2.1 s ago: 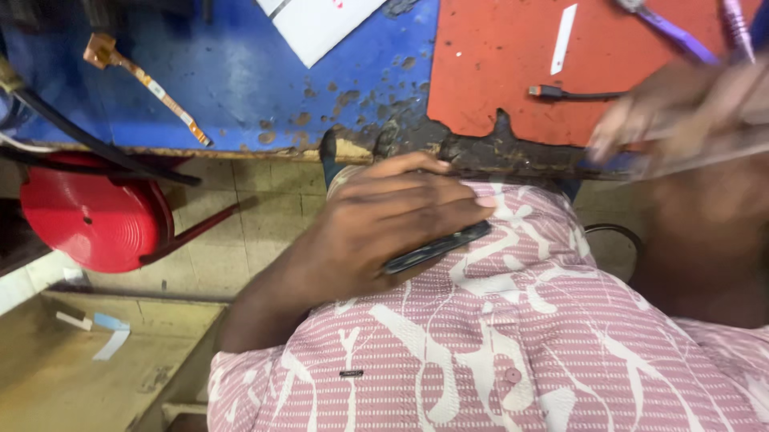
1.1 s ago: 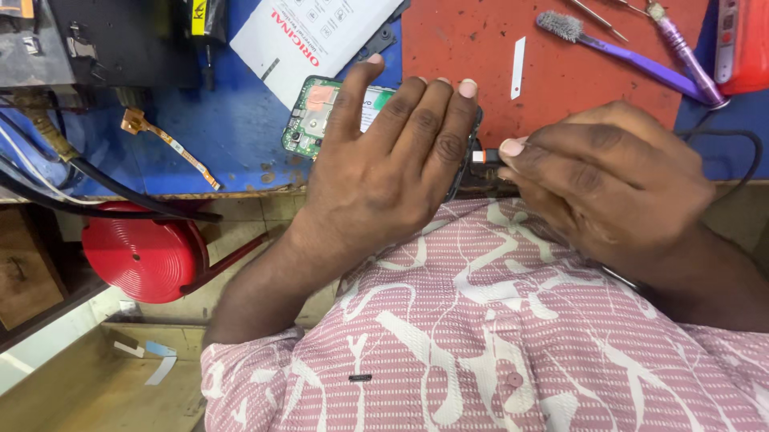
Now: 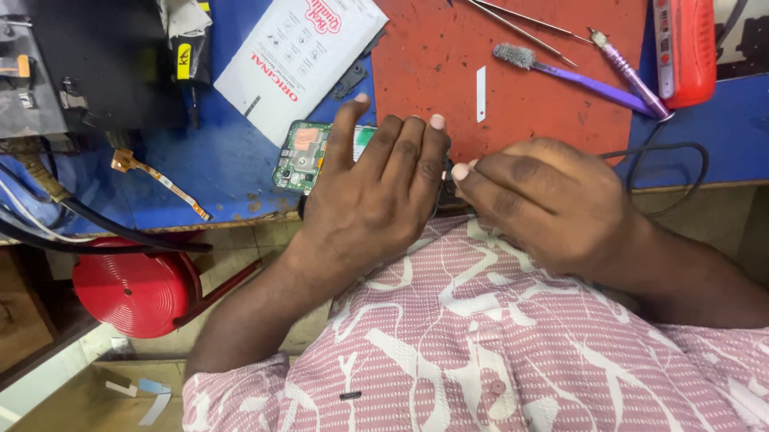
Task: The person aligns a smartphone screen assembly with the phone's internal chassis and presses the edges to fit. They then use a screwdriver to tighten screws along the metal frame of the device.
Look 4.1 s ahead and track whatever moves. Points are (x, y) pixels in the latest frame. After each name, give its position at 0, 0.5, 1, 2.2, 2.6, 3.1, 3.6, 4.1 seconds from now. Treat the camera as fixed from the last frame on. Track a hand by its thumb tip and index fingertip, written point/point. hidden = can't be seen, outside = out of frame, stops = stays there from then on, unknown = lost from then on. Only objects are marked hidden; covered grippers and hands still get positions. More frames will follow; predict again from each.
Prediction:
opened smartphone with black screen: (358, 156) (387, 132) (419, 105) outside outside outside outside outside
black USB charging cable: (619, 154) (628, 146) (702, 124) (520, 87) (516, 84) (509, 84) (512, 82) (527, 90)
left hand: (429, 161)/(436, 109) (436, 205)/(464, 87) (239, 147)/(372, 50) outside outside outside outside outside
right hand: (463, 194)/(463, 163) (461, 207)/(448, 181) (511, 120)/(523, 102) (492, 1)/outside (496, 12)/outside (496, 16)/outside (499, 17)/outside outside

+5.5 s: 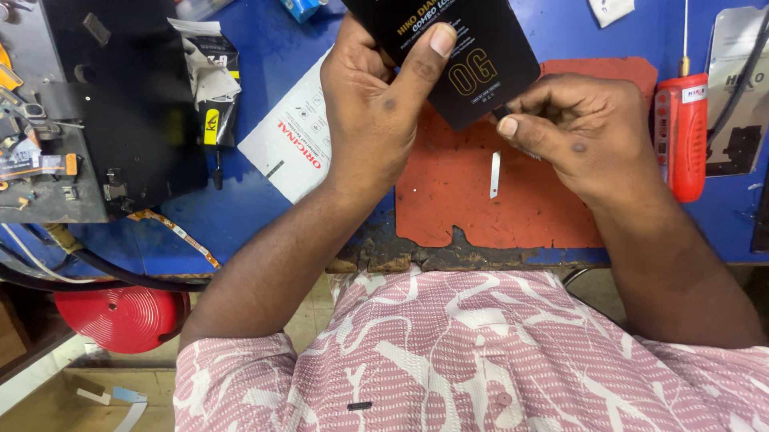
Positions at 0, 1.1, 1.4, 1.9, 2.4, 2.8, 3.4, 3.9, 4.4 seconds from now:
opened smartphone with black screen: (445, 42) (481, 46) (480, 46) (481, 47) (476, 59) (474, 61) (512, 51) (508, 53) (455, 40)
black USB charging cable: (505, 116) (545, 180) (540, 180) (539, 177) (708, 214) (709, 215) (708, 213) (707, 211) (509, 101)
left hand: (440, 37)/(425, 27) (476, 78)/(471, 57) (495, 98)/(491, 72) (498, 101)/(494, 78) (498, 133)/(487, 35) (498, 132)/(486, 38) (461, 53)/(453, 31) (477, 73)/(473, 17) (460, 55)/(461, 50)
right hand: (509, 123)/(509, 118) (527, 100)/(530, 86) (528, 98)/(532, 87) (524, 107)/(540, 84) (530, 114)/(538, 105) (531, 119)/(539, 99) (554, 92)/(588, 76) (546, 88)/(569, 61) (512, 107)/(515, 105)

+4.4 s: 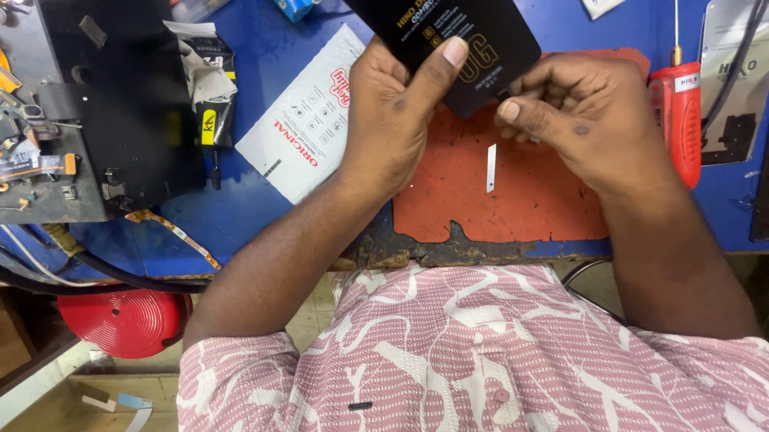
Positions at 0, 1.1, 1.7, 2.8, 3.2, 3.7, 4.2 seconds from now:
opened smartphone with black screen: (451, 36) (441, 34) (442, 41) (474, 51) (484, 58) stops
black USB charging cable: (507, 96) (523, 95) (512, 98) (540, 163) (543, 172) stops
left hand: (456, 50)/(456, 45) (427, 24)/(426, 29) (452, 48)/(446, 37) (495, 97)/(492, 72) (470, 65)/(468, 40) (472, 66)/(471, 44) (472, 67)/(470, 46)
right hand: (510, 102)/(513, 100) (507, 106)/(523, 76) (497, 108)/(533, 98) (518, 99)/(520, 75) (519, 98)/(528, 85) (524, 96)/(531, 77) (522, 96)/(530, 79)

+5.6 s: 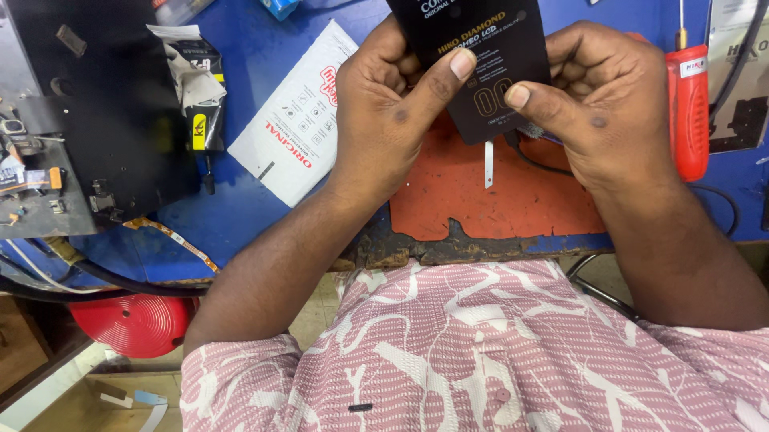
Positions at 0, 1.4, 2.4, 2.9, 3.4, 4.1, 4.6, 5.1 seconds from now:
opened smartphone with black screen: (476, 53) (479, 53) (487, 54) (464, 104) (470, 149) (487, 75) (491, 56) (497, 54)
black USB charging cable: (541, 166) (540, 167) (546, 166) (730, 205) (737, 201) (737, 201) (729, 200) (725, 204)
left hand: (462, 60)/(458, 37) (449, 51)/(458, 41) (456, 55)/(459, 35) (463, 80)/(456, 80) (478, 134)/(472, 103) (446, 87)/(433, 48) (437, 66)/(423, 36) (448, 59)/(441, 26)
right hand: (513, 86)/(523, 68) (516, 87)/(525, 67) (522, 83)/(541, 62) (530, 103)/(534, 80) (549, 115)/(532, 103) (526, 94)/(553, 79) (527, 99)/(548, 86) (522, 89)/(541, 73)

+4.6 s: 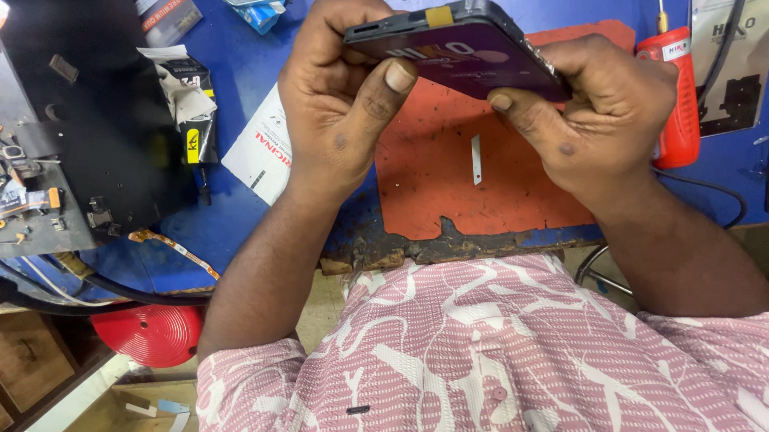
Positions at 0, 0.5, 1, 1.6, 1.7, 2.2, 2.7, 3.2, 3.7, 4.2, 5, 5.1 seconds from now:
opened smartphone with black screen: (463, 53) (469, 50) (485, 84) (481, 93) (473, 98) (475, 96) (470, 96) (473, 98) (472, 94) (474, 95) (480, 64) (480, 62)
black USB charging cable: (709, 186) (704, 191) (707, 216) (696, 217) (694, 216) (702, 210) (714, 199) (716, 201) (714, 201) (713, 203) (718, 200) (719, 200)
left hand: (406, 67)/(391, 39) (418, 59)/(409, 27) (419, 75)/(363, 5) (410, 93)/(411, 64) (412, 93)/(409, 66) (443, 117)/(421, 82) (458, 123)/(427, 95) (455, 111)/(428, 83) (448, 94)/(419, 71) (445, 91)/(414, 65) (429, 78)/(414, 46) (424, 77)/(409, 48)
right hand: (505, 94)/(526, 79) (498, 84)/(517, 66) (567, 69)/(554, 67) (560, 75)/(538, 79) (557, 75)/(535, 79) (562, 78)/(542, 76) (535, 80)/(528, 76) (533, 82)/(532, 79) (548, 78)/(535, 71) (542, 75)/(539, 74) (533, 76)/(543, 66) (532, 79)/(541, 66)

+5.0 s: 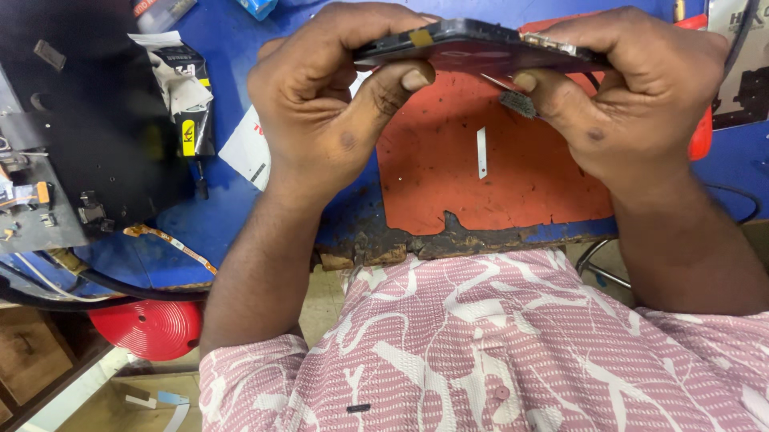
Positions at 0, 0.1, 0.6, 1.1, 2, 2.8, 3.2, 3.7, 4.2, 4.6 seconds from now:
opened smartphone with black screen: (481, 50) (480, 48) (456, 44) (445, 46) (431, 48) (431, 46) (442, 70) (458, 84) (466, 95) (466, 98)
black USB charging cable: (731, 188) (731, 188) (736, 193) (728, 193) (536, 139) (542, 139) (571, 170) (572, 177) (586, 180) (587, 180)
left hand: (426, 65)/(411, 32) (422, 64)/(406, 34) (383, 17)/(373, 18) (362, 9)/(366, 5) (440, 55)/(438, 44) (455, 70)/(452, 59) (455, 105)/(454, 79) (471, 122)/(469, 91) (473, 131)/(475, 95) (474, 133)/(476, 96)
right hand: (536, 62)/(546, 51) (535, 65)/(544, 51) (512, 68)/(515, 26) (511, 67)/(508, 37) (498, 82)/(492, 50) (515, 71)/(530, 37) (543, 81)/(527, 64) (524, 102)/(534, 88) (533, 100)/(535, 96) (531, 120)/(538, 108)

